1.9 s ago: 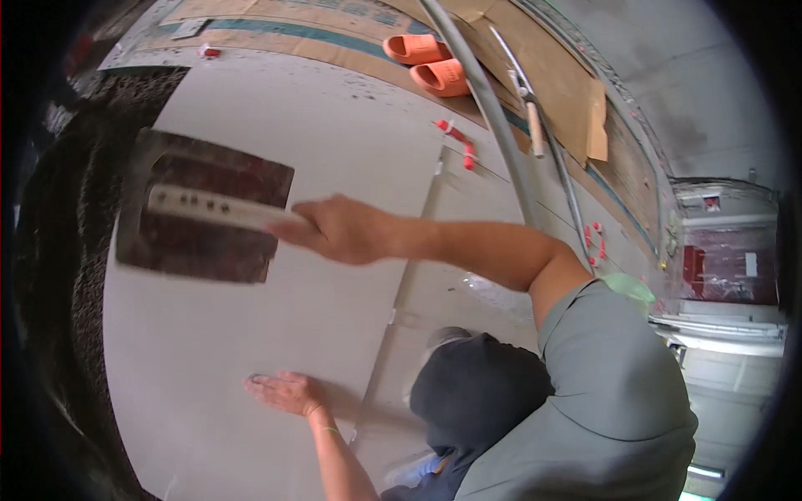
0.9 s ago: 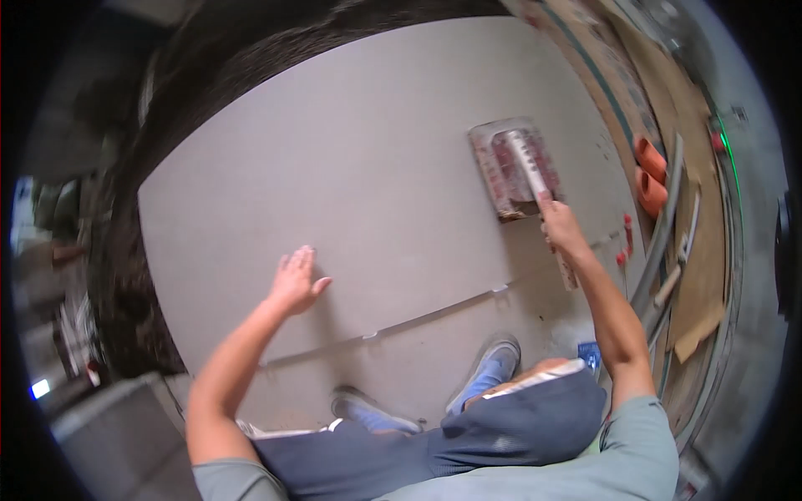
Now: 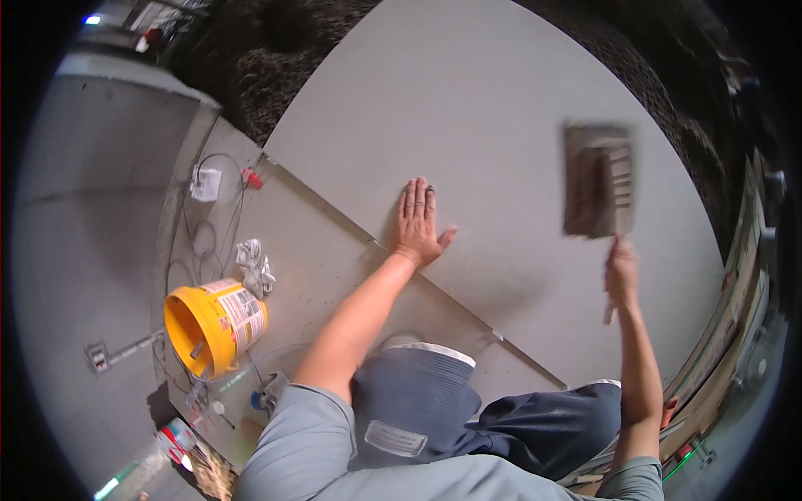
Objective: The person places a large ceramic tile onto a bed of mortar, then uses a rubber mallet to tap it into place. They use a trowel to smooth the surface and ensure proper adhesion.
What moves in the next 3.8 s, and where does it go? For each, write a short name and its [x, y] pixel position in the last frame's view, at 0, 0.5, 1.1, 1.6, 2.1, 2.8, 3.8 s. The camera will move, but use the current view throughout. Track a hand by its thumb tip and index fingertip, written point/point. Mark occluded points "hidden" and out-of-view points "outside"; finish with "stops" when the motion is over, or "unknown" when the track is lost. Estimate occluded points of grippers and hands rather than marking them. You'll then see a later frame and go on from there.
rubber tile beater paddle with white handle: [600, 180] [583, 116] outside [457, 35] [571, 99] [439, 18] [388, 88]
left hand: [451, 228]/[426, 188] [388, 163]/[353, 136] [380, 167]/[346, 142] [382, 161]/[352, 138] [368, 159]/[341, 139] [371, 159]/[344, 139] [353, 158]/[324, 155]
right hand: [615, 233]/[607, 257] [628, 136]/[622, 174] [547, 2]/[549, 39] [473, 43]/[484, 74] [588, 139]/[584, 169] [462, 17]/[480, 42] [416, 94]/[436, 116]

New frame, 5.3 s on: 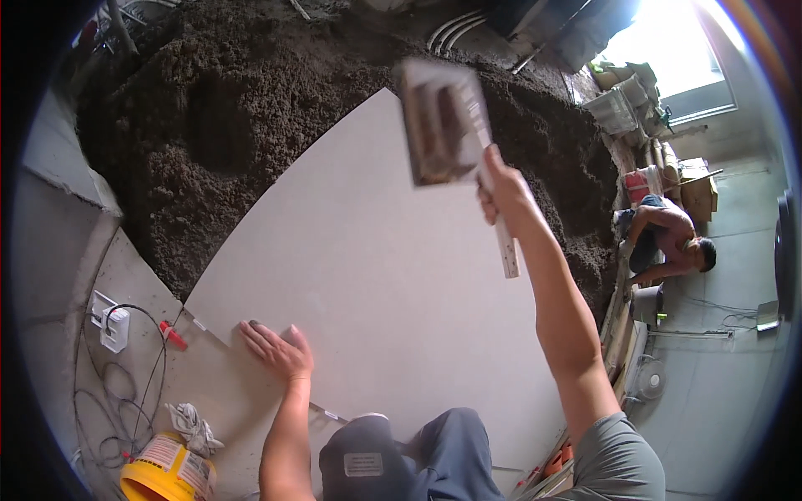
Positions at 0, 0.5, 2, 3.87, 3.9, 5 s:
rubber tile beater paddle with white handle: [446, 124] [419, 124] [331, 283] [486, 304] [486, 312] [436, 359]
left hand: [291, 326]/[252, 321] [293, 329]/[253, 322] [295, 323]/[260, 316] [399, 368]/[389, 333] [414, 400]/[412, 368] [376, 375]/[347, 354]
right hand: [493, 151]/[483, 189] [468, 150]/[464, 191] [360, 302]/[374, 325] [494, 317]/[484, 340] [489, 324]/[479, 348] [457, 377]/[453, 390]

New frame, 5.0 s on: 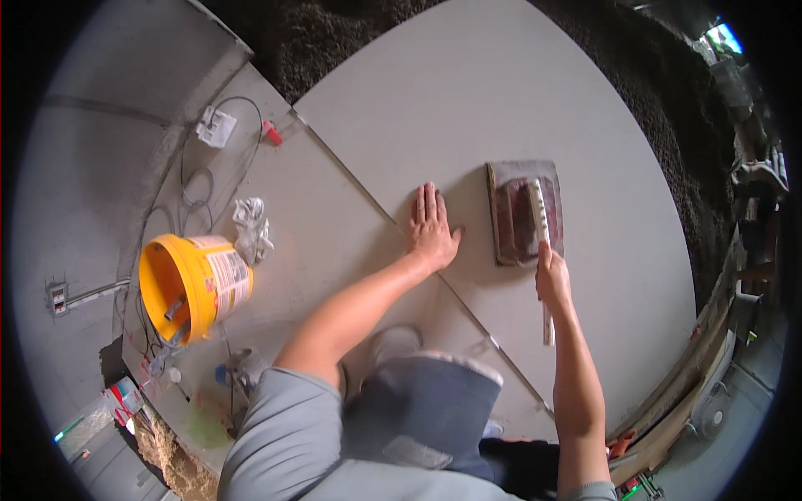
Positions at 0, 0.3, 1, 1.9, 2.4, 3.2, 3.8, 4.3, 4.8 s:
rubber tile beater paddle with white handle: [526, 213] [536, 178] [449, 29] [582, 204] [675, 257] [671, 330] [716, 314] [713, 320] [714, 326]
left hand: [458, 220]/[432, 187] [392, 151]/[353, 129] [388, 160]/[350, 140] [380, 151]/[345, 128] [419, 194]/[398, 151] [536, 291]/[548, 253] [537, 293]/[545, 263] stops
right hand: [546, 238]/[539, 265] [567, 201]/[563, 237] [515, 50]/[518, 104] [602, 253]/[588, 264] [688, 312]/[662, 324] [658, 355]/[633, 353] [696, 349]/[676, 349] [701, 341]/[680, 342] [699, 350]/[680, 348]

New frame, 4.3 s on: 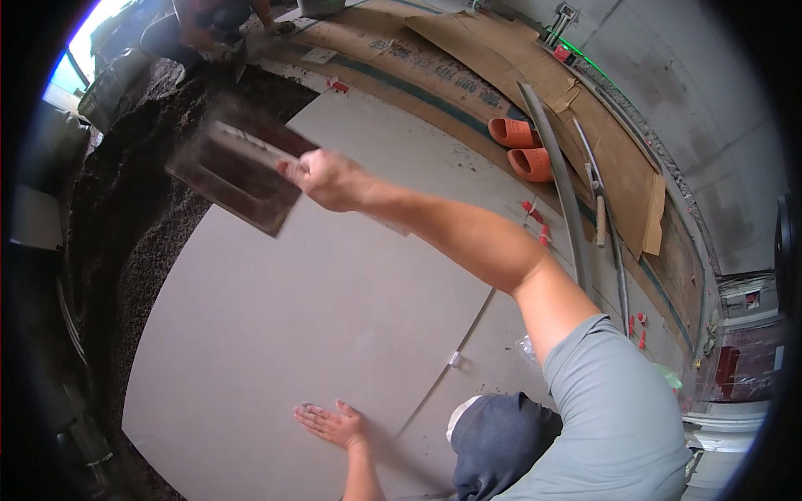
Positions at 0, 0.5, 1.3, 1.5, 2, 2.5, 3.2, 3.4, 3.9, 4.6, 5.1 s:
rubber tile beater paddle with white handle: [244, 160] [261, 134] [414, 249] [403, 203] [416, 251] [351, 192] [313, 182] [305, 238] [247, 403] [259, 420] [246, 466]
left hand: [333, 405]/[301, 408] [335, 407]/[302, 405] [339, 396]/[306, 394] [328, 402]/[297, 401] [335, 376]/[295, 376] [321, 331]/[277, 331] [322, 329]/[281, 329] [304, 365]/[264, 348] [317, 477]/[286, 482] unknown
right hand: [281, 170]/[309, 192] [305, 146]/[324, 173] [437, 245]/[457, 274] [460, 253]/[467, 270] [434, 260]/[443, 282] [383, 186]/[394, 201] [321, 193]/[343, 203] [324, 241]/[350, 260] [284, 393]/[322, 382] [311, 434]/[329, 411] [247, 447]/[283, 440]

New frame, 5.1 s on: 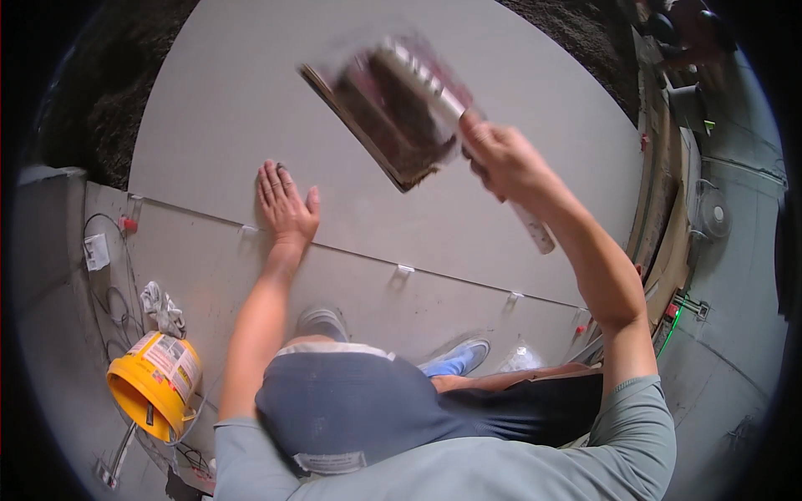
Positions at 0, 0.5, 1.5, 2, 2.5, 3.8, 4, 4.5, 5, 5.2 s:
rubber tile beater paddle with white handle: [391, 109] [434, 144] outside [413, 27] outside [317, 9] [318, 12] [249, 13] [219, 33] outside
left hand: [313, 188]/[279, 165] [316, 184]/[280, 159] [301, 85]/[262, 69] [227, 92]/[189, 110] [222, 90]/[186, 103] [208, 148]/[184, 185] [208, 167]/[196, 215] [214, 174]/[199, 220] [215, 169]/[200, 215] [211, 165]/[196, 213]
right hand: [470, 119]/[479, 165] [460, 164]/[468, 189] outside/[534, 9] [433, 38]/[443, 69] outside [340, 9]/[359, 35] outside/[374, 19] [275, 2]/[298, 14] [242, 22]/[267, 28] outside/[238, 1]

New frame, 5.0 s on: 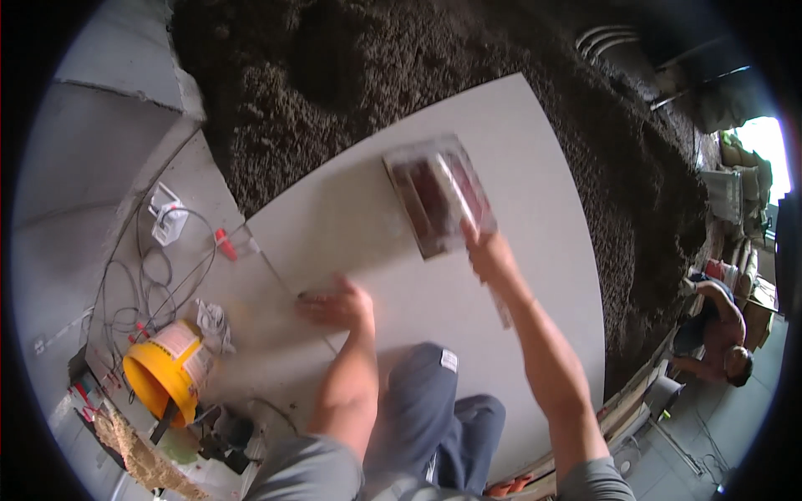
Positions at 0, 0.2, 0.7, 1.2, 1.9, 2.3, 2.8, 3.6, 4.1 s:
rubber tile beater paddle with white handle: [441, 197] [463, 155] [374, 169] [376, 147] [558, 311] [560, 311] [591, 368] [587, 415] [596, 411]
left hand: [338, 278]/[300, 300] [337, 273]/[299, 298] [339, 278]/[302, 300] [324, 279]/[292, 301] [311, 257]/[274, 272] [387, 229]/[356, 223] [468, 252]/[448, 230] [426, 295]/[471, 267] [453, 253]/[438, 232]
right hand: [467, 225]/[476, 256] [505, 258]/[493, 276] [448, 268]/[452, 278] [459, 245]/[468, 265] [557, 346]/[542, 353] [557, 331]/[537, 337] [572, 406]/[557, 402] [578, 435]/[559, 435] [585, 428]/[566, 429]

